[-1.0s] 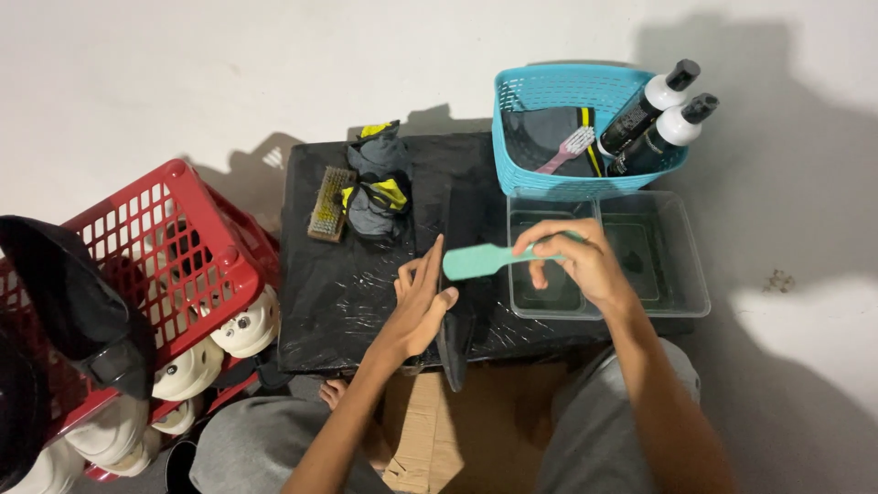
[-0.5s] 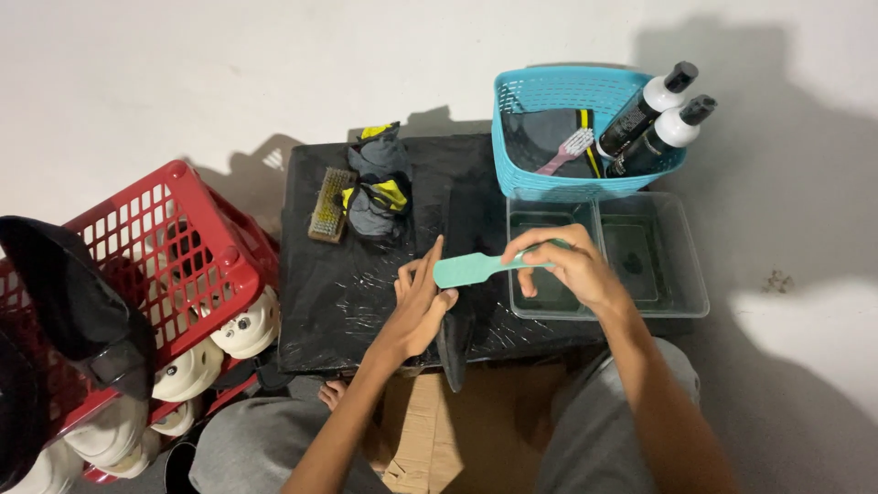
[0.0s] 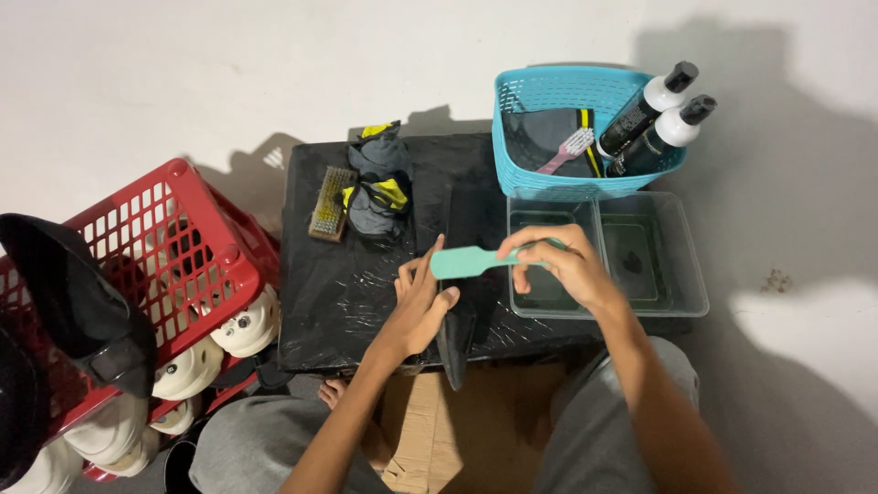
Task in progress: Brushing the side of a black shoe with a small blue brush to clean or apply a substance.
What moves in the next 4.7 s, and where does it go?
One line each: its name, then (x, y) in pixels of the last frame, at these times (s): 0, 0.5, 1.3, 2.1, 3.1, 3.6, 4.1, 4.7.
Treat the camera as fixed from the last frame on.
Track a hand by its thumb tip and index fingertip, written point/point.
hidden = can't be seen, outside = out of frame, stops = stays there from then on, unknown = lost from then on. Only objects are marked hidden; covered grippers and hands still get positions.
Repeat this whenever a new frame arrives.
mint green brush: (494, 258) (498, 247) (507, 240) (503, 263) (496, 257) (500, 238) (495, 243) (495, 249)
right hand: (522, 253)/(502, 254) (531, 245)/(509, 240) (523, 237)/(509, 229) (513, 262)/(503, 249) (507, 255)/(500, 246) (508, 239)/(499, 223) (506, 255)/(495, 231) (507, 265)/(497, 242)

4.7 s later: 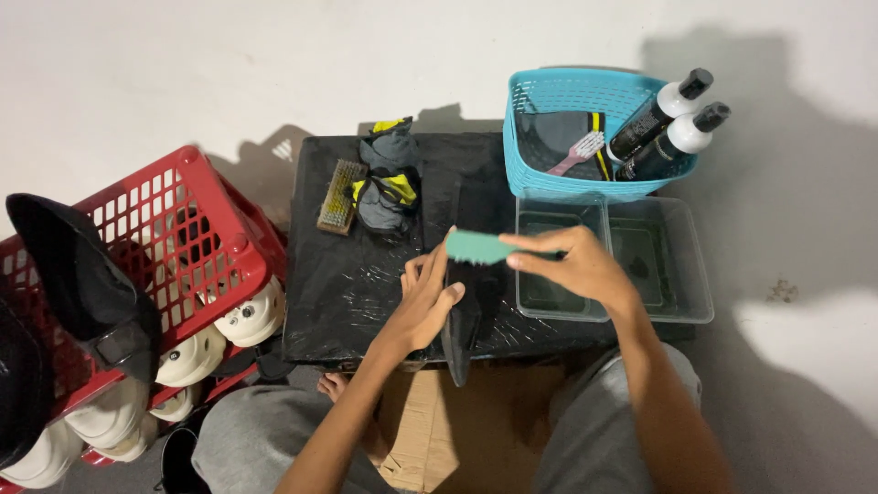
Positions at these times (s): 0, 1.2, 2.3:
mint green brush: (503, 248) (510, 241) (524, 226)
right hand: (515, 265)/(506, 242) (517, 255)/(513, 235) (537, 242)/(530, 221)

